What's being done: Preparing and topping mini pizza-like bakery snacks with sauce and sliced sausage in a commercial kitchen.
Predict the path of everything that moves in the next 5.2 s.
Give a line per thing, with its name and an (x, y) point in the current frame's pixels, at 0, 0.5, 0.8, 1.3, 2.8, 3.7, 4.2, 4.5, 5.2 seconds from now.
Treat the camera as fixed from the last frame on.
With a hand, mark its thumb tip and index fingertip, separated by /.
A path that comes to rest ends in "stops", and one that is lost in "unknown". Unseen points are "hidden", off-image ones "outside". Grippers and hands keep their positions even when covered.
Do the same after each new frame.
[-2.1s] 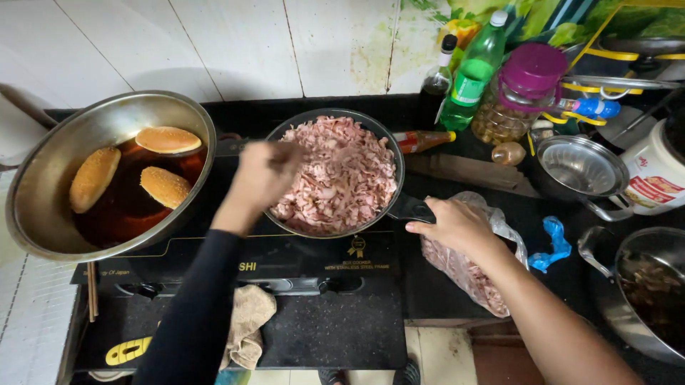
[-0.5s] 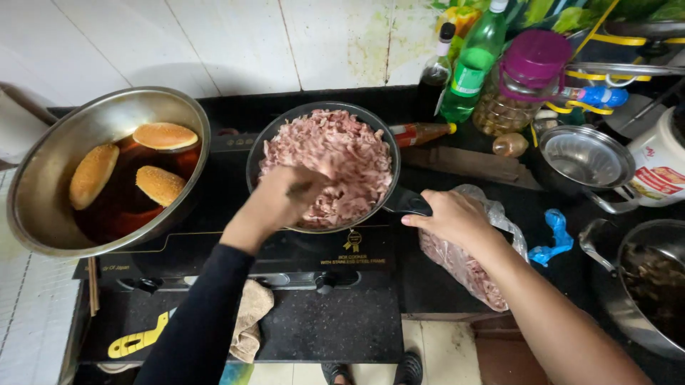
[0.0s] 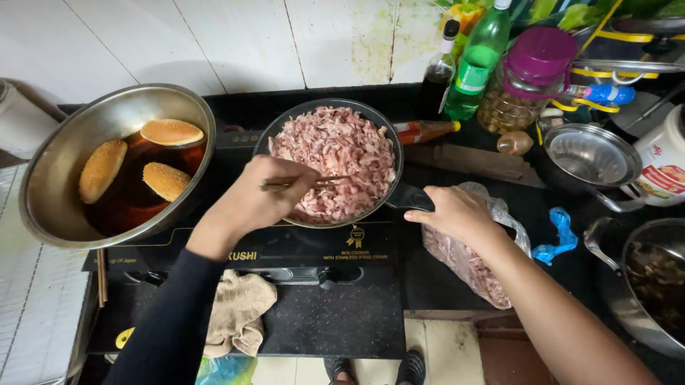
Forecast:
pair of wooden chopsticks: (303, 182) (337, 185) (295, 173) (281, 177) (293, 187) (285, 205) (309, 203) (256, 164) (280, 194)
left hand: (313, 186)/(326, 183) (333, 188)/(339, 188) (311, 176)/(326, 177) (290, 183)/(304, 179) (299, 184)/(310, 188) (309, 209)/(320, 204) (319, 207)/(323, 209) (274, 159)/(279, 160) (293, 205)/(305, 201)

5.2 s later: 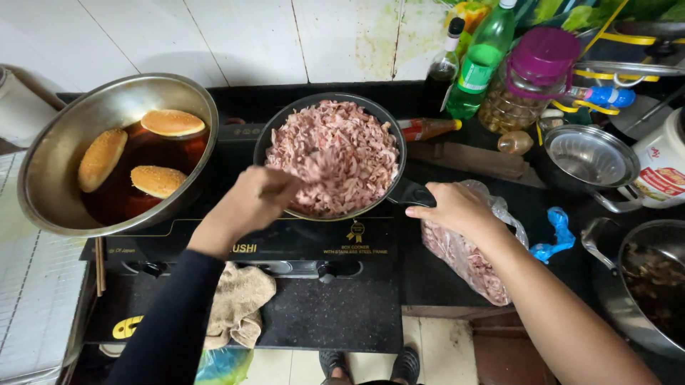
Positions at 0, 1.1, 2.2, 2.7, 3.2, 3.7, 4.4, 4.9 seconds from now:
pair of wooden chopsticks: (287, 184) (333, 167) (328, 183) (322, 174) (300, 167) (294, 183) (316, 213) (324, 192)
left hand: (298, 196)/(311, 192) (339, 169)/(339, 172) (335, 192)/(349, 191) (333, 171)/(339, 170) (314, 169)/(320, 164) (304, 182)/(322, 176) (331, 217)/(340, 212) (337, 194)/(339, 194)

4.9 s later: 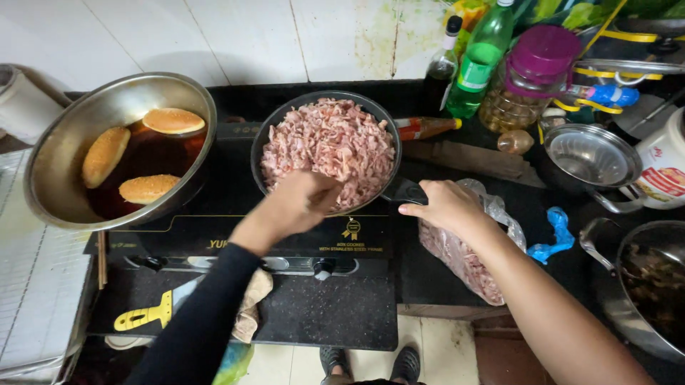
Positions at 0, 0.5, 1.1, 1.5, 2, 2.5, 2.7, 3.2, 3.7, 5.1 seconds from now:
pair of wooden chopsticks: (323, 191) (284, 180) (271, 210) (297, 238) (347, 288) (354, 237) (363, 237) (295, 314) (295, 314) hidden
left hand: (336, 194)/(338, 194) (296, 183)/(301, 178) (274, 198)/(281, 183) (310, 254)/(307, 231) (344, 325)/(350, 304) (351, 262)/(362, 236) (348, 254)/(370, 233) (255, 363)/(244, 310) outside outside
right hand: (403, 211)/(422, 194) (404, 210)/(424, 195) (403, 209)/(423, 192) (398, 209)/(423, 193) (408, 198)/(421, 178) (433, 212)/(441, 209) (431, 228)/(441, 230) (210, 309)/(178, 316) outside outside

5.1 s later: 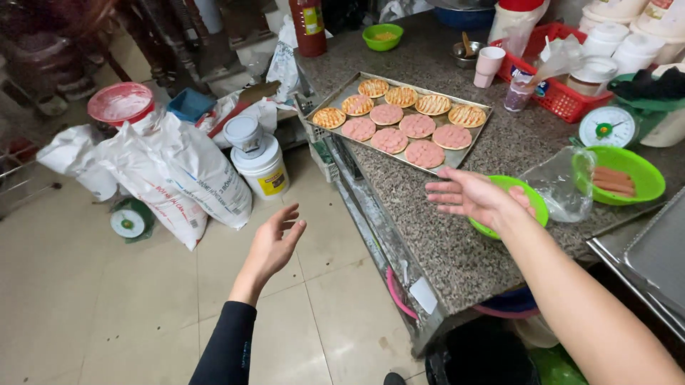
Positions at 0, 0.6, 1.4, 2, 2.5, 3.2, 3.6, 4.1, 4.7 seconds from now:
handful of pink sausage slices: hidden hidden hidden (482, 190) (480, 164) (364, 86) (340, 80) (341, 82) (348, 87)
left hand: (303, 223)/(295, 202) (375, 127)/(379, 124) (441, 125)/(446, 126) (457, 126)/(465, 128) (441, 121)/(448, 123) (357, 77)/(358, 81) (325, 55)/(327, 55) (314, 72)/(310, 78) (327, 77)/(324, 81)
right hand: (448, 169)/(437, 175) (500, 152)/(496, 152) (478, 187)/(492, 194) (470, 191)/(482, 194) (484, 152)/(483, 156) (364, 79)/(362, 84) (339, 75)/(337, 79) (343, 77)/(340, 82) (349, 82)/(347, 85)

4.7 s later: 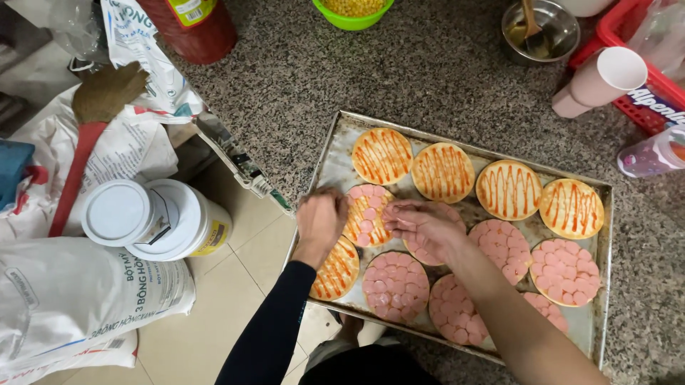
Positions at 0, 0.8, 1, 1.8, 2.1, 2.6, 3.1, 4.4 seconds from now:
left hand: (345, 198)/(339, 204) (347, 199)/(340, 205) (349, 200)/(340, 207) (347, 200)/(340, 205) (347, 199)/(338, 205) (345, 210)/(352, 199) (347, 211)/(355, 196) (346, 206)/(338, 215)

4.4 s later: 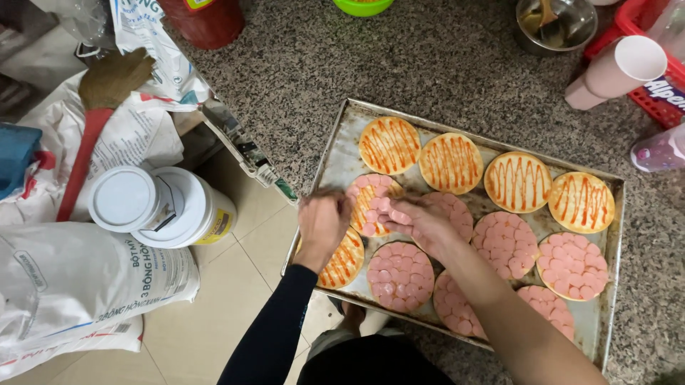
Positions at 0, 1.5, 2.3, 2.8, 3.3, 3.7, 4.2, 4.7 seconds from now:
left hand: (352, 198)/(344, 207) (350, 213)/(350, 215) (353, 212)/(343, 221) (371, 209)/(365, 214) (358, 223)/(360, 223) (356, 217)/(351, 213) (380, 208)/(376, 204) (360, 183)/(353, 189)
right hand: (394, 201)/(386, 198) (391, 202)/(384, 199) (392, 207)/(386, 201) (381, 211)/(374, 205) (393, 206)/(383, 202) (390, 206)/(384, 207) (392, 206)/(381, 197) (408, 202)/(401, 198)

